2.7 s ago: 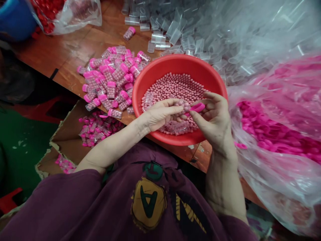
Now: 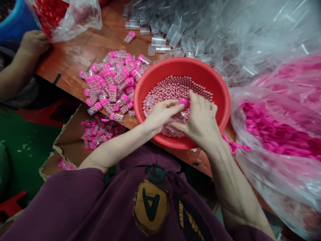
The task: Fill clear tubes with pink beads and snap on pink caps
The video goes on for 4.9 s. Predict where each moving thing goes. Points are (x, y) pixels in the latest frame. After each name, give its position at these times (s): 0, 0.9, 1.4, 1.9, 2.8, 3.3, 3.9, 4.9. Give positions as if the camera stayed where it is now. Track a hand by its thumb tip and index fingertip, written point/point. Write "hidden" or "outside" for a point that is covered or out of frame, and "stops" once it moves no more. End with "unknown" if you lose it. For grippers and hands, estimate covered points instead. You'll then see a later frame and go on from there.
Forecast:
clear plastic tube: (180, 112) (147, 83) hidden hidden hidden hidden hidden hidden
pink cap: (184, 103) (152, 75) hidden hidden hidden hidden hidden hidden
clear plastic tube: hidden hidden hidden hidden (187, 103) (183, 108) (182, 111) (180, 111)
pink cap: hidden hidden hidden (248, 150) (202, 98) (203, 101) (189, 102) (185, 104)
left hand: (189, 102)/(184, 104) (160, 78)/(158, 79) (176, 105)/(176, 102) (184, 110)/(182, 110) (190, 104)/(190, 103) (184, 109)/(184, 110) (185, 103)/(187, 108) (184, 102)/(186, 106)
right hand: (171, 112)/(184, 90) (188, 112)/(202, 87) (176, 116)/(173, 115) (257, 143)/(249, 138) (207, 97)/(208, 96) (202, 105)/(204, 100) (193, 103)/(193, 103) (187, 107)/(185, 106)

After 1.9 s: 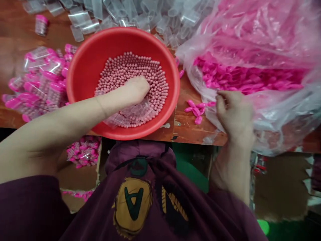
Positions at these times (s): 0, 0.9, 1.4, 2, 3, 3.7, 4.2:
clear plastic tube: hidden (125, 84) (124, 92) (125, 95) (124, 96) (124, 101) (122, 98)
pink cap: (212, 104) (133, 73) (136, 75) (123, 83) (123, 87) (131, 97) (121, 85)
left hand: (143, 90)/(144, 91) (127, 84)/(129, 83) (125, 93)/(125, 93) (122, 86)/(127, 90) (123, 84)/(126, 87) (133, 94)/(136, 97) (122, 82)/(127, 88)
right hand: (216, 94)/(210, 92) (134, 69)/(139, 67) (137, 81)/(138, 74) (125, 83)/(128, 82) (123, 89)/(124, 89) (125, 61)/(112, 64) (118, 107)/(117, 68)

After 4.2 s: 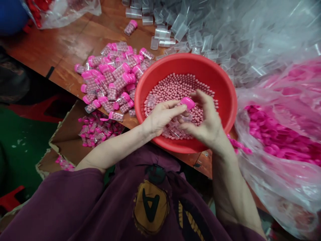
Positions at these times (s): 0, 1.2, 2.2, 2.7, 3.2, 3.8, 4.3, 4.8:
clear plastic tube: (182, 113) (185, 115) (183, 117) (116, 64) hidden hidden hidden hidden
pink cap: (188, 103) (193, 111) (188, 109) (120, 57) hidden hidden hidden hidden
clear plastic tube: hidden hidden hidden hidden (193, 106) (200, 107) (204, 108) (201, 112)
pink cap: hidden hidden hidden hidden hidden (234, 137) (229, 135) (217, 125)
left hand: (194, 102)/(190, 107) (201, 115)/(193, 109) (194, 106)/(186, 119) (123, 60)/(127, 49) (193, 112)/(196, 109) (176, 94)/(179, 95) (203, 116)/(209, 110) (202, 115)/(209, 111)
right hand: (176, 119)/(188, 88) (178, 122)/(191, 101) (171, 118)/(183, 109) (192, 108)/(191, 100) (190, 111)/(192, 102) (272, 126)/(265, 117) (231, 141)/(232, 142) unknown

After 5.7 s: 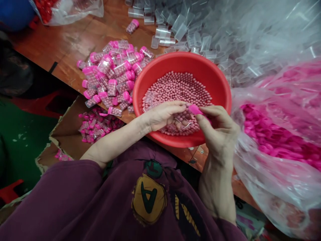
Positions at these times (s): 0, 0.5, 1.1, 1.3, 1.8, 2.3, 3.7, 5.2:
clear plastic tube: (185, 115) (183, 115) (185, 108) (184, 109) (185, 114) (187, 116) (185, 123) hidden
pink cap: (194, 109) (189, 106) (196, 100) (191, 102) (191, 108) (194, 111) (194, 121) hidden
left hand: (189, 108)/(191, 110) (189, 107)/(189, 110) (186, 99)/(192, 104) (191, 103)/(191, 105) (192, 109)/(195, 108) (197, 108)/(196, 112) (206, 126)/(195, 123) (137, 65)/(141, 57)
right hand: (195, 113)/(197, 108) (194, 113)/(190, 107) (201, 106)/(198, 100) (194, 107)/(192, 102) (195, 115)/(190, 112) (199, 117)/(194, 113) unknown

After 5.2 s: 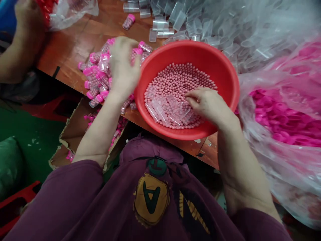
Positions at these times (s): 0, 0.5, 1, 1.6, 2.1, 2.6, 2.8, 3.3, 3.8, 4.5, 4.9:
clear plastic tube: hidden hidden hidden (216, 95) (203, 94) (190, 103) (192, 107) (191, 106) (190, 109) (191, 106) (185, 108)
pink cap: hidden (243, 146) (243, 146) (246, 128) (250, 119) (255, 105) (217, 96) (200, 99) (198, 101) (198, 96) (191, 99)
right hand: (191, 99)/(186, 102) (188, 113)/(183, 112) (255, 157)/(247, 156) (229, 129)/(235, 123) (218, 124)/(215, 114) (240, 110)/(240, 104) (216, 104)/(217, 95) (206, 99)/(200, 94) (199, 105)/(196, 98) (201, 100)/(196, 95) (196, 107)/(188, 98)

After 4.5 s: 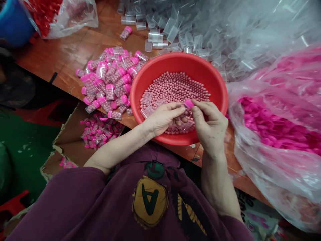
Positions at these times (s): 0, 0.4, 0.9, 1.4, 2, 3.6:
clear plastic tube: (183, 112) (178, 114) (186, 124) (184, 130) (183, 121) hidden
pink cap: (189, 104) (182, 106) (197, 126) (197, 129) (193, 118) hidden
left hand: (189, 106)/(189, 108) (188, 105)/(187, 108) (209, 128)/(196, 126) (211, 129)/(192, 133) (200, 123)/(192, 124) unknown
right hand: (192, 106)/(187, 102) (188, 113)/(180, 105) (228, 84)/(184, 85) (234, 86)/(186, 80) (217, 89)/(189, 85) (206, 108)/(205, 99)

